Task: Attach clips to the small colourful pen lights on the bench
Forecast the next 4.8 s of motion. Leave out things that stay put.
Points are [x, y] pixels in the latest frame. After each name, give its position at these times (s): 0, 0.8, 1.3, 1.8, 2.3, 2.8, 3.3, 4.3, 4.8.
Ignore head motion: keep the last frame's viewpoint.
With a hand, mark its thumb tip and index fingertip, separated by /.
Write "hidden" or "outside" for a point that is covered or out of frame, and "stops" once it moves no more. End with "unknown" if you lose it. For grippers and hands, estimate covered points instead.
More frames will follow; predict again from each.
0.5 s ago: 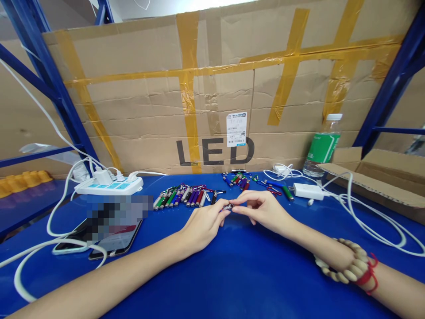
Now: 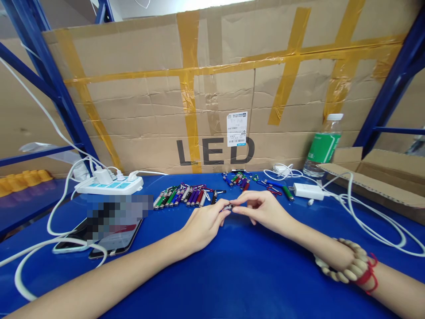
purple pen light: [228, 207] [227, 207] [226, 206] [226, 208] [228, 213] [230, 218] [227, 214] [228, 207] [229, 208]
left hand: [228, 210]/[232, 210] [227, 211]/[231, 210] [227, 210]/[230, 205] [227, 210]/[230, 203] [229, 217]/[230, 217] [230, 220]/[229, 223] [231, 218]/[231, 218] [228, 210]/[234, 208] [228, 210]/[236, 209]
right hand: [233, 210]/[229, 206] [232, 210]/[229, 207] [233, 207]/[228, 202] [233, 207]/[230, 204] [235, 216]/[236, 216] [233, 224]/[240, 224] [230, 218]/[240, 220] [231, 209]/[234, 208] [233, 212]/[234, 212]

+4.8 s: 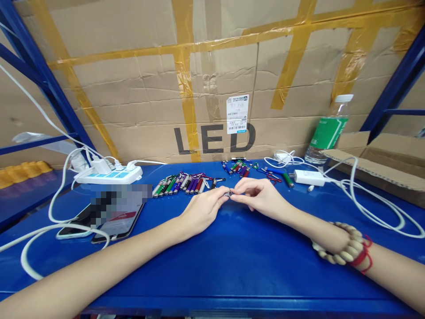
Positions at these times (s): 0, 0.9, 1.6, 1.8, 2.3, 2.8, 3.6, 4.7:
purple pen light: [227, 194] [228, 204] [225, 201] [225, 198] [221, 191] stops
bunch of blue and green pen lights: [280, 178] [280, 178] [280, 178] [280, 178] [275, 177] [271, 177] [256, 172] [246, 175]
left hand: [227, 196]/[234, 195] [228, 205]/[229, 207] [229, 203]/[230, 202] [228, 200]/[236, 195] [224, 193]/[227, 191] [227, 196]/[229, 194] stops
right hand: [231, 198]/[232, 198] [231, 208]/[242, 209] [227, 204]/[240, 207] [228, 198]/[238, 204] [246, 190]/[251, 163] [252, 181]/[272, 166] [244, 175]/[258, 163] [245, 180]/[247, 176]

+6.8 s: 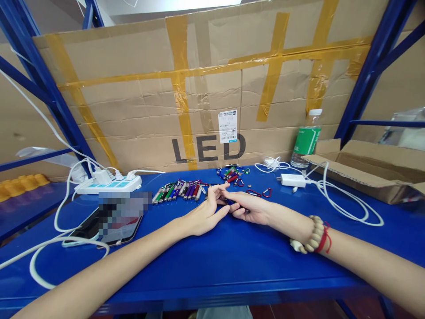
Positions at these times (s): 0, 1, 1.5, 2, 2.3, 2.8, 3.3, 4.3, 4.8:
purple pen light: [222, 202] hidden hidden hidden hidden hidden [214, 214] hidden hidden
bunch of blue and green pen lights: [238, 207] [239, 199] [240, 199] [239, 200] [239, 201] [239, 201] [235, 199] [237, 199] [232, 203]
left hand: [230, 207]/[229, 192] [219, 208]/[225, 202] [227, 208]/[225, 204] [230, 213]/[222, 212] [232, 215]/[221, 214] [235, 221]/[215, 219] [231, 237]/[218, 222] [221, 210]/[216, 208] [225, 202]/[222, 199]
right hand: [219, 191]/[221, 194] [227, 191]/[229, 194] [229, 191]/[229, 193] [226, 191]/[229, 195] [226, 190]/[226, 193] [225, 190]/[226, 195] [225, 192]/[226, 197] [227, 193]/[226, 195] [220, 198]/[221, 198]

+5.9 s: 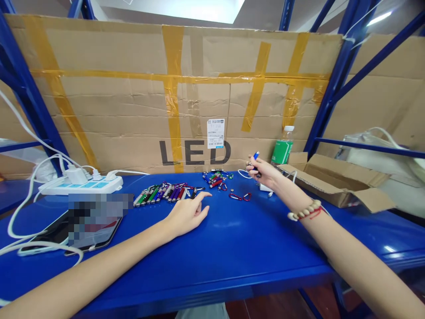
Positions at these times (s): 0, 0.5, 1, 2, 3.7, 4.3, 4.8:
left hand: [207, 208]/[212, 196] [207, 208]/[211, 202] [208, 209]/[211, 203] [207, 209]/[210, 204] [211, 218]/[216, 220] stops

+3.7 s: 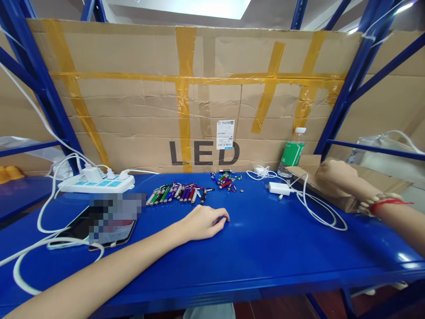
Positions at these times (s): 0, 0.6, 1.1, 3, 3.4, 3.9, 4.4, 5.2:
right hand: [313, 165]/[314, 161] [218, 194]/[216, 171] [219, 180]/[222, 175] unknown

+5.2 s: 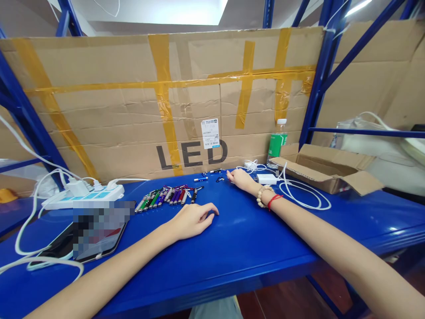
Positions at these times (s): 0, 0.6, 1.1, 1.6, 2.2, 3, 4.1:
bunch of colourful carabiner clips: [229, 177] [262, 151] hidden hidden hidden hidden hidden
right hand: [227, 172]/[231, 182] [261, 141]/[256, 150] unknown

